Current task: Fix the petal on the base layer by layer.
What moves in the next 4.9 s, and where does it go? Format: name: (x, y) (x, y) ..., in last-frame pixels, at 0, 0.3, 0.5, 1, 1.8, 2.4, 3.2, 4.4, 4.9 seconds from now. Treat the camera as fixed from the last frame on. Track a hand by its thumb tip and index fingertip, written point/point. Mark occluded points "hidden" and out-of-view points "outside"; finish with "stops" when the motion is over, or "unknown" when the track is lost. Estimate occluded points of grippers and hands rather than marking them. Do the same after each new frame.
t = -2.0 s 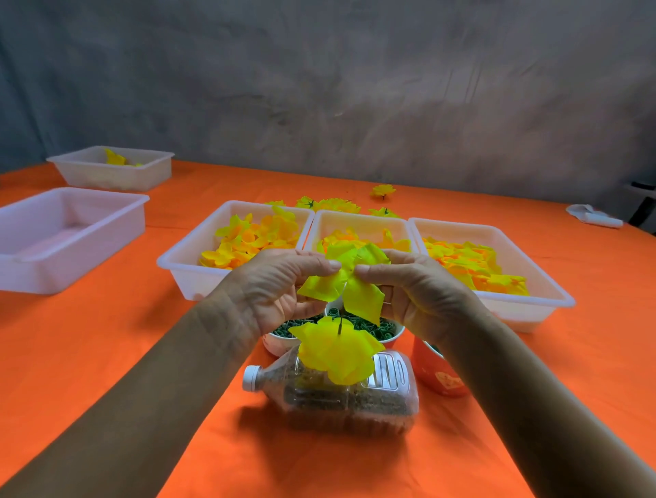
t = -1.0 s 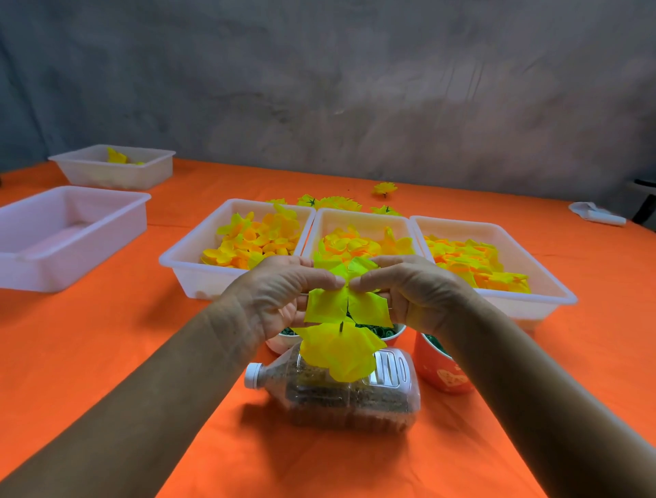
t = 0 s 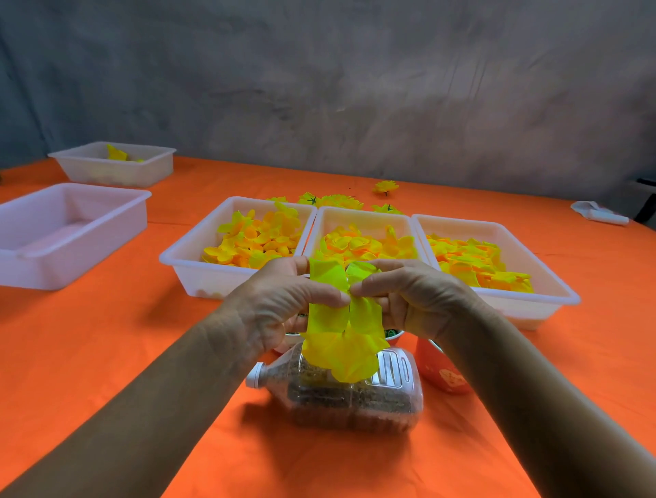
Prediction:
yellow four-lobed fabric petal: (345, 298) (347, 299) (346, 299) (347, 303) (346, 318) (345, 326) (345, 330) stops
left hand: (349, 305)/(347, 274) (350, 307)/(352, 277) (351, 307)/(350, 277) (343, 297)/(341, 282) (340, 310)/(340, 291) (340, 318)/(339, 297) (344, 322)/(343, 295) (340, 321)/(341, 298) (338, 329)/(336, 301)
right hand: (345, 296)/(342, 271) (346, 297)/(337, 278) (345, 297)/(338, 273) (346, 306)/(346, 277) (346, 319)/(339, 302) (343, 324)/(342, 300) (346, 328)/(340, 296) (346, 329)/(340, 306) (345, 332)/(338, 301)

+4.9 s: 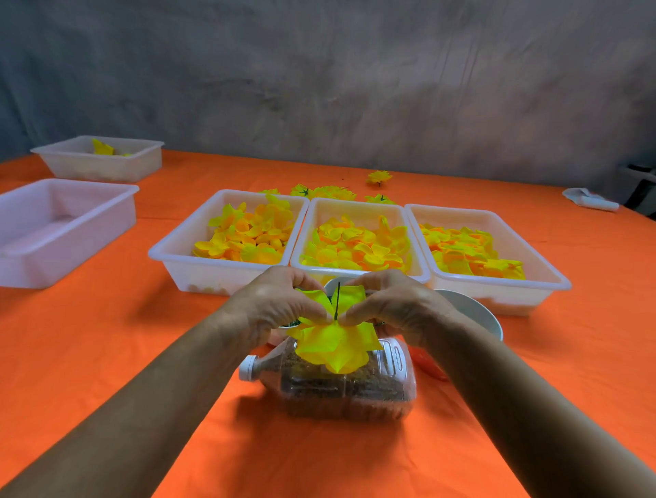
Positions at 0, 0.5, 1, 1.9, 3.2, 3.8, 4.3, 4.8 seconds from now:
yellow four-lobed fabric petal: (336, 323) (336, 332) (334, 339) (336, 336) hidden hidden (333, 327) (333, 327)
yellow four-lobed fabric petal: hidden hidden hidden hidden (450, 254) (477, 217) (379, 234) (339, 236)
left hand: (330, 320)/(328, 292) (333, 322)/(340, 305) (346, 327)/(338, 320) (347, 329)/(336, 324) unknown
right hand: (337, 323)/(330, 291) (335, 321)/(335, 303) (337, 321)/(338, 319) (465, 262)/(474, 249) (448, 269)/(441, 245) (478, 215)/(478, 212) (383, 223)/(374, 222) (353, 221)/(338, 227)

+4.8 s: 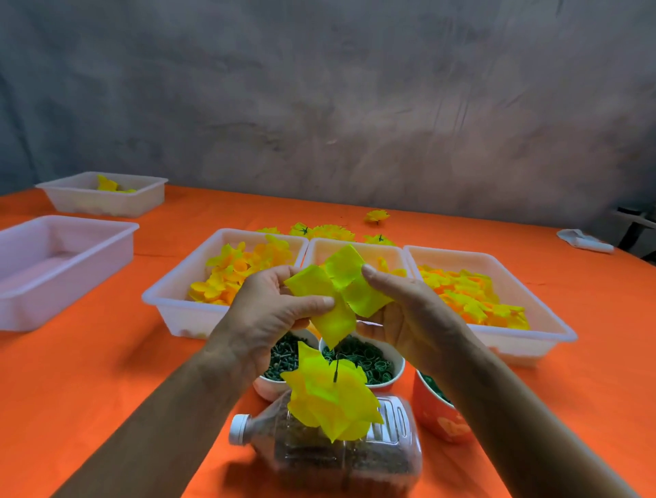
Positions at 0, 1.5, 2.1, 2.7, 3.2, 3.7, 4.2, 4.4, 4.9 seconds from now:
yellow four-lobed fabric petal: (332, 390) (332, 396) (331, 407) (328, 421) stops
yellow four-lobed fabric petal: (339, 292) (370, 314) (349, 332) (347, 331) (346, 340) (341, 336) (343, 333) (341, 336) (341, 341)
left hand: (337, 306)/(326, 281) (328, 378)/(321, 347) (336, 391)/(320, 353) (344, 328)/(331, 311) (339, 339)/(332, 329) (339, 334)/(336, 320) (343, 330)/(337, 330) (341, 333)/(337, 332) (337, 338)/(341, 333)
right hand: (355, 278)/(338, 281) (365, 314)/(369, 294) (345, 332)/(360, 316) (341, 335)/(348, 319) (343, 334)/(346, 314) (339, 342)/(337, 320) (339, 336)/(342, 316) (337, 337)/(341, 325) (337, 337)/(333, 319)

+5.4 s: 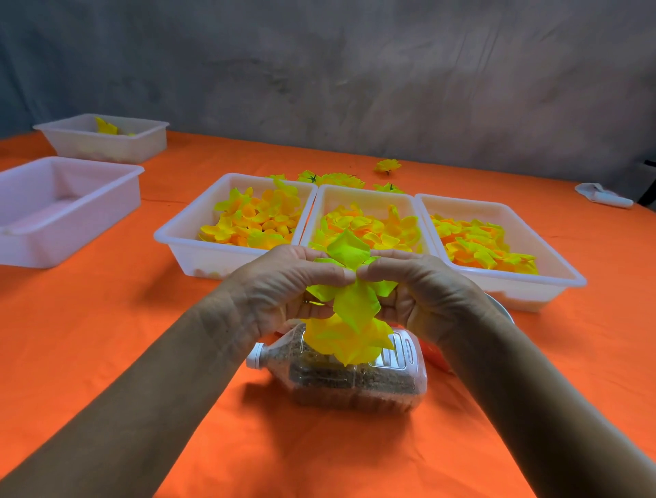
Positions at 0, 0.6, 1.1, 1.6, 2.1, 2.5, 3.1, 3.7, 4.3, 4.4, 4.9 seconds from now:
yellow four-lobed fabric petal: (355, 278) (352, 276) (352, 283) (351, 292) (349, 305) (349, 307) (346, 312) (346, 316) (346, 327) stops
left hand: (357, 280)/(357, 270) (352, 280)/(355, 265) (349, 279)/(346, 274) (346, 286)/(348, 284) (343, 294)/(328, 293) (342, 300)/(335, 297) (341, 306)/(332, 305) (341, 314)/(320, 300) (352, 310)/(348, 304) (347, 310)/(346, 304) (352, 315)/(347, 307)
right hand: (350, 275)/(357, 255) (349, 276)/(356, 262) (350, 283)/(352, 269) (349, 293)/(353, 281) (345, 303)/(352, 288) (348, 307)/(352, 296) (347, 311)/(353, 300) (346, 319)/(356, 305) (345, 311)/(339, 300) (345, 314)/(344, 302) (351, 317)/(348, 310)

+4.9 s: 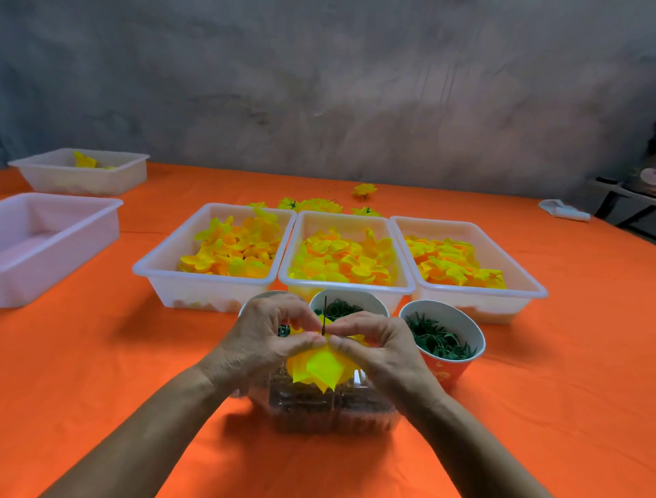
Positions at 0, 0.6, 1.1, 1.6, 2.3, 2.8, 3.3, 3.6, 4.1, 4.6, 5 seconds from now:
green plastic calyx: hidden hidden hidden hidden (435, 321) (440, 309) (402, 297) (336, 292) (321, 305) (322, 303) (322, 308)
right hand: (327, 339)/(323, 334) (421, 343)/(410, 330) (427, 321)/(425, 322) (430, 329)/(433, 323) (444, 324)/(433, 317) (446, 313)/(441, 306) (402, 296)/(403, 287) (337, 291)/(336, 292) (324, 306)/(322, 302) (329, 301)/(327, 294) (332, 303)/(327, 306)

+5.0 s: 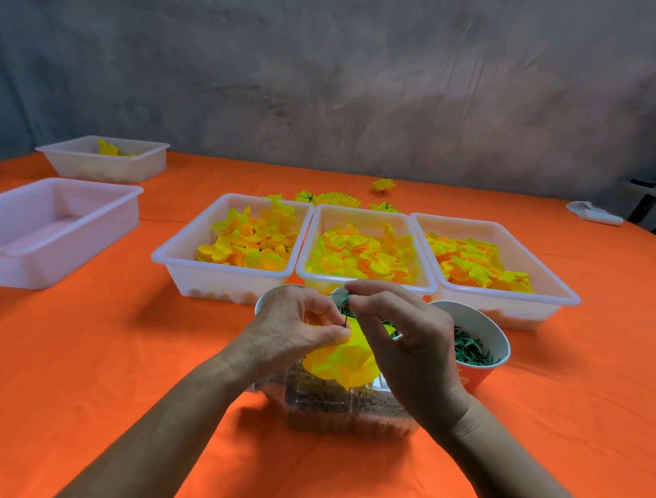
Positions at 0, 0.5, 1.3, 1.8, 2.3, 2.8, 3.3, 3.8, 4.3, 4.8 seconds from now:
green plastic calyx: (345, 306) (345, 305) (347, 297) (346, 297) (345, 307) (343, 326) (339, 328) (345, 329) (345, 334) (344, 337)
left hand: (351, 332)/(348, 334) (351, 331)/(349, 329) (346, 332)/(349, 328) (346, 331)/(349, 328) (348, 331)/(347, 326) (337, 332)/(342, 329) (335, 335)/(343, 327) (348, 329)/(347, 317) (347, 328)/(346, 325) (343, 334)/(342, 327)
right hand: (356, 301)/(351, 303) (355, 296)/(349, 302) (344, 301)/(347, 282) (346, 303)/(349, 282) (351, 319)/(344, 292) (341, 334)/(339, 316) (339, 325)/(339, 322) (340, 324)/(339, 322) (338, 327)/(339, 328) (340, 332)/(341, 333)

